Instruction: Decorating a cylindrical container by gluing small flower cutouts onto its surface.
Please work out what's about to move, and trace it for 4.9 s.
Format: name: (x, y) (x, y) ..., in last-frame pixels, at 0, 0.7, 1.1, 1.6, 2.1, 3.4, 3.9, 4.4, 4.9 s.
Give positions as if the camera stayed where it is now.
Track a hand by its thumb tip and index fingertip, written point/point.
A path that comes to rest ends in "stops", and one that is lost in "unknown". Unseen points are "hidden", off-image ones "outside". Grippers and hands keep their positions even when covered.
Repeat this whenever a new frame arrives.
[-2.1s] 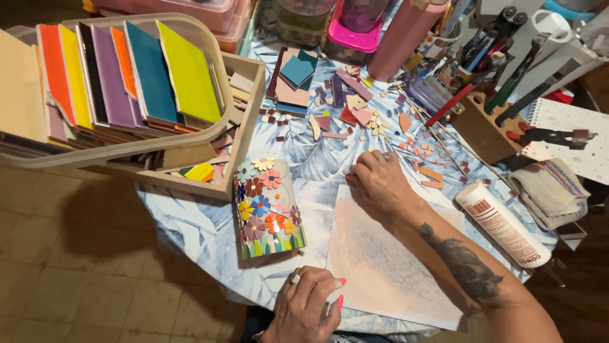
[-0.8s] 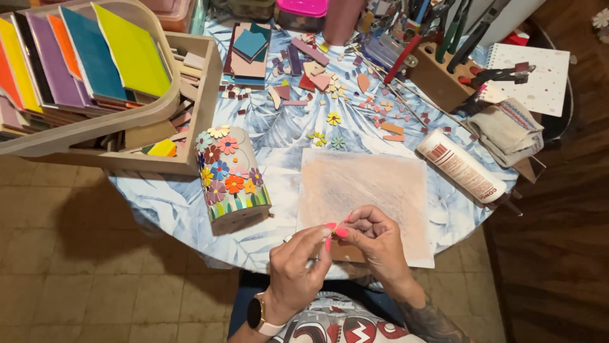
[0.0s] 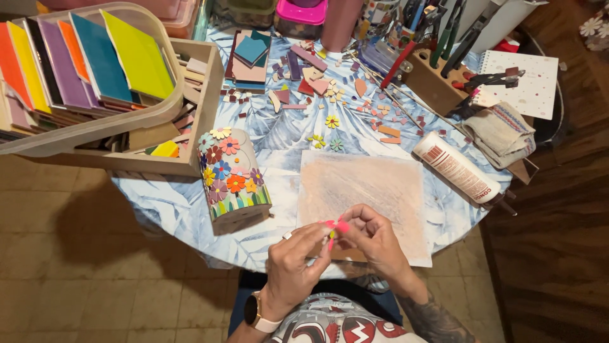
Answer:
small yellow-green petal tile piece: (332, 233) hidden hidden hidden hidden (348, 246) (349, 248) (350, 251) (351, 253)
left hand: (328, 242)/(331, 226) (330, 248)/(333, 232) (345, 293)/(341, 260) (338, 293)/(337, 262) (336, 292)/(336, 264) (345, 252)/(348, 239) (327, 281)/(326, 260) (332, 292)/(323, 262) (344, 260)/(350, 238)
right hand: (340, 228)/(341, 225) (337, 237)/(336, 247) (378, 247)/(385, 249) (323, 216)/(330, 219) (297, 195)/(305, 195) (353, 242)/(352, 255) (358, 248)/(363, 249) (324, 245)/(331, 240) (356, 249)/(354, 258)

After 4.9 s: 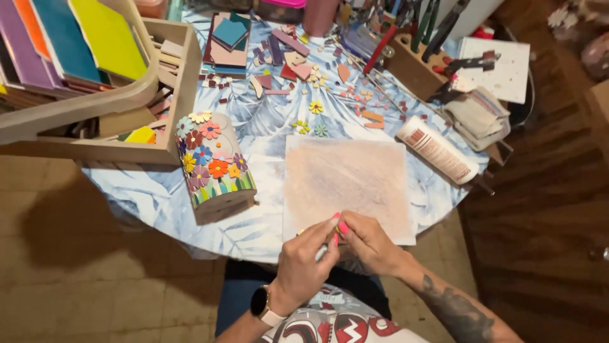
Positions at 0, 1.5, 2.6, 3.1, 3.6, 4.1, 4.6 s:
small yellow-green petal tile piece: (339, 232) hidden (322, 228) (324, 226) (325, 225) (326, 223) (324, 230)
left hand: (332, 239)/(337, 217) (312, 271)/(307, 248) (318, 237)/(319, 227) (319, 256)/(313, 236) (316, 266)/(308, 241) (324, 247)/(322, 214) (317, 238)/(322, 222)
right hand: (343, 228)/(342, 237) (310, 232)/(318, 227) (328, 224)/(325, 236) (351, 229)/(357, 233) (303, 219)/(311, 217) (330, 220)/(328, 231) (327, 224)/(328, 237)

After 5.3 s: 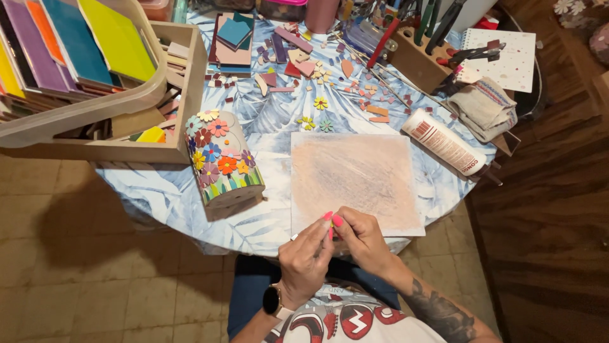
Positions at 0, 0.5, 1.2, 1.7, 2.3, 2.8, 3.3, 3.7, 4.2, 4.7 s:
small yellow-green petal tile piece: (332, 226) (332, 227) hidden hidden hidden (337, 225) (341, 217) (345, 210) (350, 201) hidden
left hand: (329, 231)/(330, 218) (327, 235)/(330, 223) (326, 266)/(321, 239) (328, 250)/(324, 225) (332, 230)/(332, 219) (331, 232)/(333, 222) (326, 264)/(320, 239) (333, 255)/(325, 231) (346, 207)/(349, 191) (336, 191)/(353, 194)
right hand: (335, 219)/(339, 236) (337, 223)/(338, 238) (289, 188)/(297, 191) (386, 220)/(387, 215) (341, 221)/(341, 232) (342, 222)/(346, 236) (283, 186)/(293, 185) (406, 218)/(405, 217) (357, 198)/(345, 205) (366, 207)/(349, 202)

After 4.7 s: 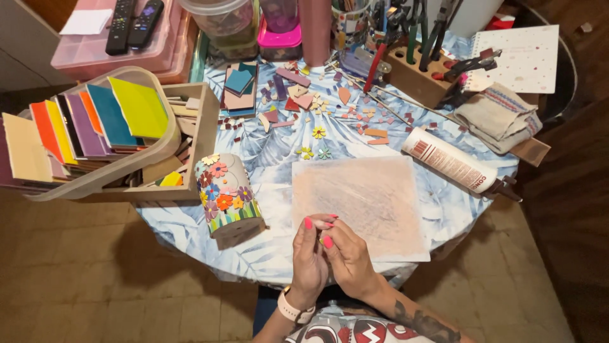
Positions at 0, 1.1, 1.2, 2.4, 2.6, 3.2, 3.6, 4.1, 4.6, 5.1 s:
small yellow-green petal tile piece: hidden (319, 250) hidden hidden hidden (304, 264) (303, 265) hidden hidden hidden
left hand: (309, 223)/(327, 225) (315, 258)/(316, 244) (313, 261)/(314, 245) (318, 305)/(308, 276) (314, 295)/(304, 269) (304, 287)/(303, 251) (301, 280)/(307, 248) (295, 245)/(303, 221) (277, 280)/(284, 259) (298, 320)/(298, 310)
right hand: (327, 239)/(317, 234) (324, 244)/(329, 265) (318, 248)/(326, 267) (328, 253)/(341, 252) (341, 249)/(356, 248) (307, 258)/(310, 270) (313, 261)/(318, 278) (313, 239)/(306, 243) (339, 240)/(333, 249) (337, 279)/(331, 289)

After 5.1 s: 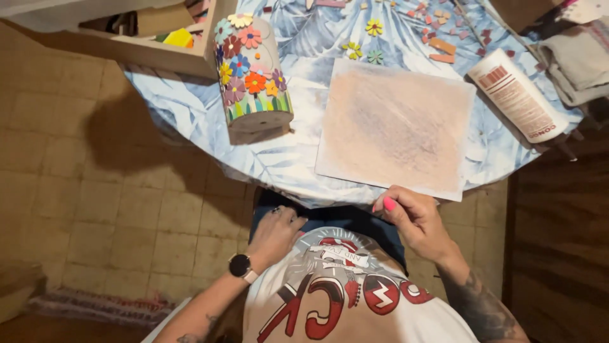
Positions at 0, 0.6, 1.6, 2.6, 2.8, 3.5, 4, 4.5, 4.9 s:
small yellow-green petal tile piece: hidden hidden hidden hidden hidden (412, 98) (424, 103) (404, 117) (386, 129)
left hand: (302, 232)/(303, 224) (307, 231)/(312, 227) (314, 227)/(318, 223) (373, 151)/(371, 144) (384, 119)/(387, 110) (406, 112)/(407, 98) (414, 125)/(415, 101) (395, 135)/(410, 112) (366, 146)/(371, 127)
right hand: (385, 201)/(372, 210) (393, 207)/(382, 219) (406, 205)/(392, 215) (406, 155)/(395, 150) (412, 124)/(405, 120) (445, 90)/(440, 83) (438, 95)/(431, 115) (408, 117)/(395, 132) (376, 131)/(369, 146)

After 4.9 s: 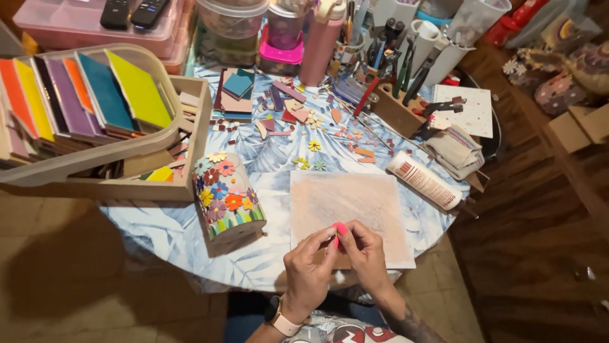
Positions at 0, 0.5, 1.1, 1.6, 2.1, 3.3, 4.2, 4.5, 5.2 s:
small yellow-green petal tile piece: (345, 225) (332, 242) (328, 247) hidden hidden (321, 264) hidden hidden hidden
left hand: (334, 242)/(334, 227) (330, 248)/(333, 234) (317, 261)/(317, 242) (307, 306)/(306, 279) (313, 306)/(310, 277) (322, 285)/(319, 252) (335, 269)/(342, 268) (361, 251)/(366, 252) (383, 232)/(381, 236)
right hand: (339, 229)/(336, 241) (336, 237)/(330, 245) (331, 243)/(331, 260) (287, 237)/(296, 241) (317, 265)/(325, 260) (323, 258)/(329, 273) (344, 269)/(339, 256) (372, 252)/(363, 237) (391, 236)/(376, 215)

